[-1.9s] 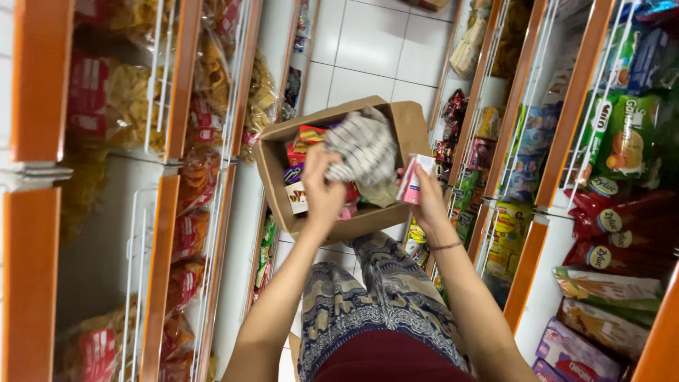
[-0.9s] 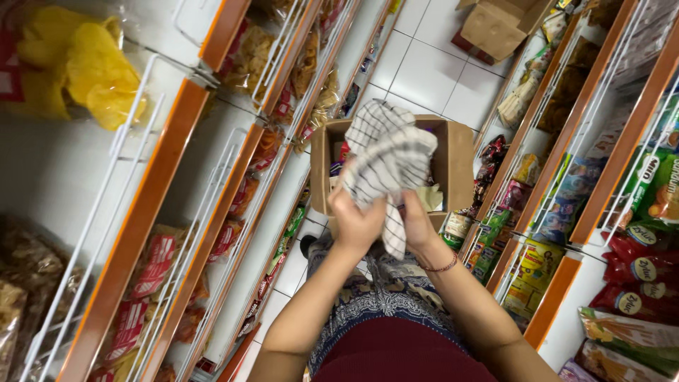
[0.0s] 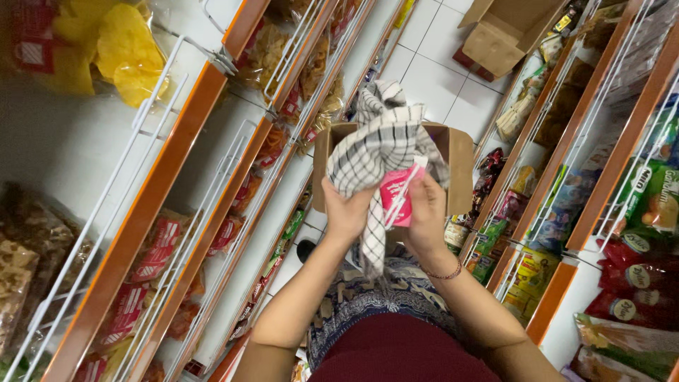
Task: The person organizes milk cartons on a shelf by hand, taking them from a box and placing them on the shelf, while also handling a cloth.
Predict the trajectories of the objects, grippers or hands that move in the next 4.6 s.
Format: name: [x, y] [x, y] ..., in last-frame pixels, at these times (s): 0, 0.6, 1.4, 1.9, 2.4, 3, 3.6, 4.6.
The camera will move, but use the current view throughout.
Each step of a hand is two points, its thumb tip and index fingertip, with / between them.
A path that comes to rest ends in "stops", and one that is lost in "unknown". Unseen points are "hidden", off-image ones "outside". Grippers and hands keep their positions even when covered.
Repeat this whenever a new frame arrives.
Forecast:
white checkered cloth: [373, 154] [413, 179] [368, 175] [365, 157] [365, 222] stops
pink Ultra Milk carton: [399, 195] [411, 180] [427, 161] [434, 170] [397, 171] [299, 251] outside hidden
left hand: [376, 183]/[361, 158] [405, 209]/[398, 178] [354, 149]/[343, 147] [386, 189]/[367, 162] [393, 182]/[388, 159] [294, 308]/[247, 283] unknown
right hand: [413, 178]/[397, 177] [420, 192]/[399, 180] [402, 169]/[445, 151] [422, 178]/[449, 163] [393, 190]/[416, 164] [323, 262]/[305, 234] outside unknown

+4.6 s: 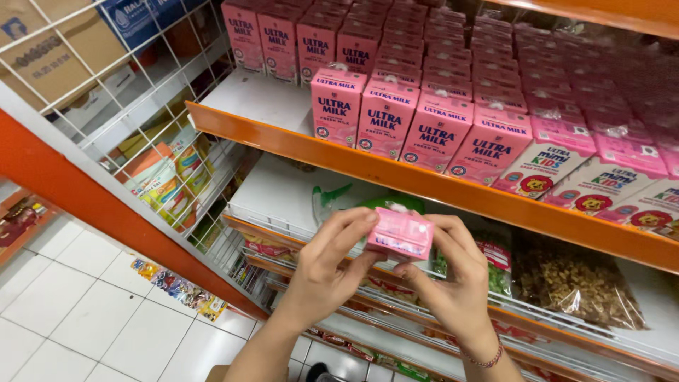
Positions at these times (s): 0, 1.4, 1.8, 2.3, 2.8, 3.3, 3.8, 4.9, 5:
pink Ultra Milk carton: [400, 236] [356, 113] [362, 114] [366, 115] [298, 92] stops
left hand: [376, 252]/[372, 212] [293, 101]/[285, 38] [300, 97]/[292, 34] [314, 106]/[300, 52] [384, 216]/[383, 204] outside outside outside outside
right hand: [393, 265]/[414, 219] [323, 119]/[334, 64] [328, 115]/[341, 68] [335, 120]/[344, 75] [400, 195]/[420, 181] outside outside outside outside

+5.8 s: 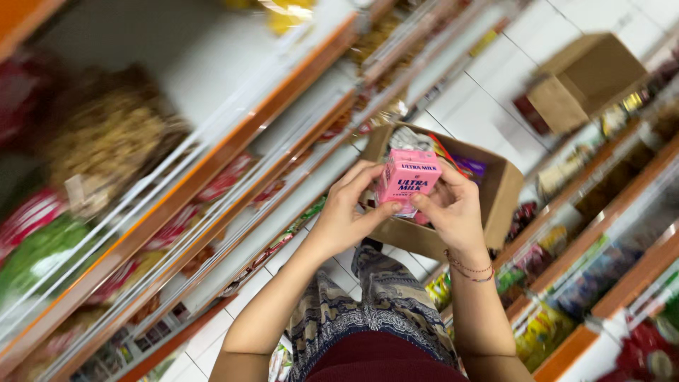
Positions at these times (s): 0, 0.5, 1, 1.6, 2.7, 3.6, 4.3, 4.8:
pink Ultra Milk carton: [408, 181] outside hidden hidden hidden hidden hidden hidden
red Astor box: [431, 219] [434, 236] stops
left hand: [397, 208]/[390, 169] outside/[32, 350] unknown
right hand: [410, 196]/[416, 161] [145, 371]/[117, 294] unknown

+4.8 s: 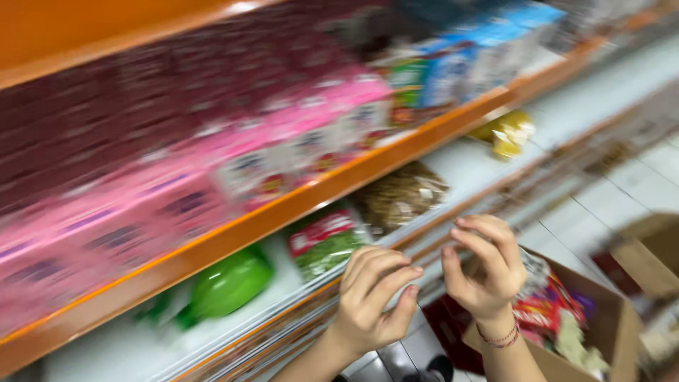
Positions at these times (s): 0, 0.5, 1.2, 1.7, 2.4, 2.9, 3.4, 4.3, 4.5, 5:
green Kun milk carton: hidden hidden hidden [570, 303] [580, 299] [624, 262] [614, 224] [442, 200] [397, 181] [390, 174]
pale green cloth: [576, 345] [576, 345] [559, 303] [555, 267] [551, 264] [533, 270] stops
left hand: [414, 285]/[417, 270] [573, 269]/[580, 261] [573, 322]/[582, 321] [557, 277]/[556, 258] [554, 280]/[558, 257] [609, 266]/[605, 249] [611, 241]/[608, 198] [413, 245]/[407, 215] [339, 222]/[333, 180] [362, 223]/[360, 179]
right hand: [447, 241]/[458, 230] [627, 265]/[634, 256] [607, 311]/[613, 304] [582, 308]/[591, 304] [570, 295]/[582, 298] [617, 279]/[642, 269] [587, 250]/[588, 229] [440, 232]/[467, 170] [400, 207]/[429, 165] [385, 196]/[408, 153]

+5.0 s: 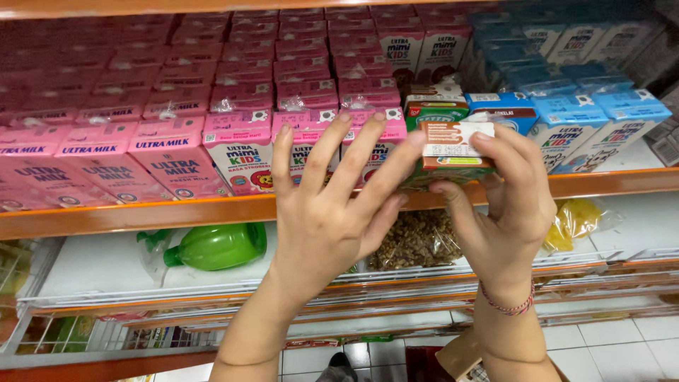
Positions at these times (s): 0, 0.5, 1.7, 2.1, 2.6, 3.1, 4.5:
green Kun milk carton: [451, 154] [453, 135] [435, 141] [421, 145] stops
left hand: [395, 190]/[410, 138] [414, 181]/[422, 121] [409, 172]/[403, 122] [496, 270]/[496, 240] outside/[673, 364] outside outside
right hand: [435, 177]/[481, 135] [427, 168]/[481, 112] [423, 159]/[450, 111] [499, 236]/[525, 220] outside outside outside

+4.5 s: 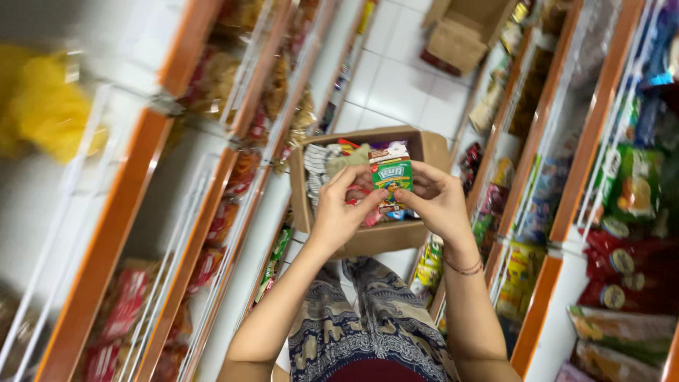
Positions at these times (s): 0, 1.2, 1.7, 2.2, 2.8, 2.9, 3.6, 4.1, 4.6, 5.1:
green Kun milk carton: [392, 180] outside outside outside outside outside hidden hidden hidden hidden

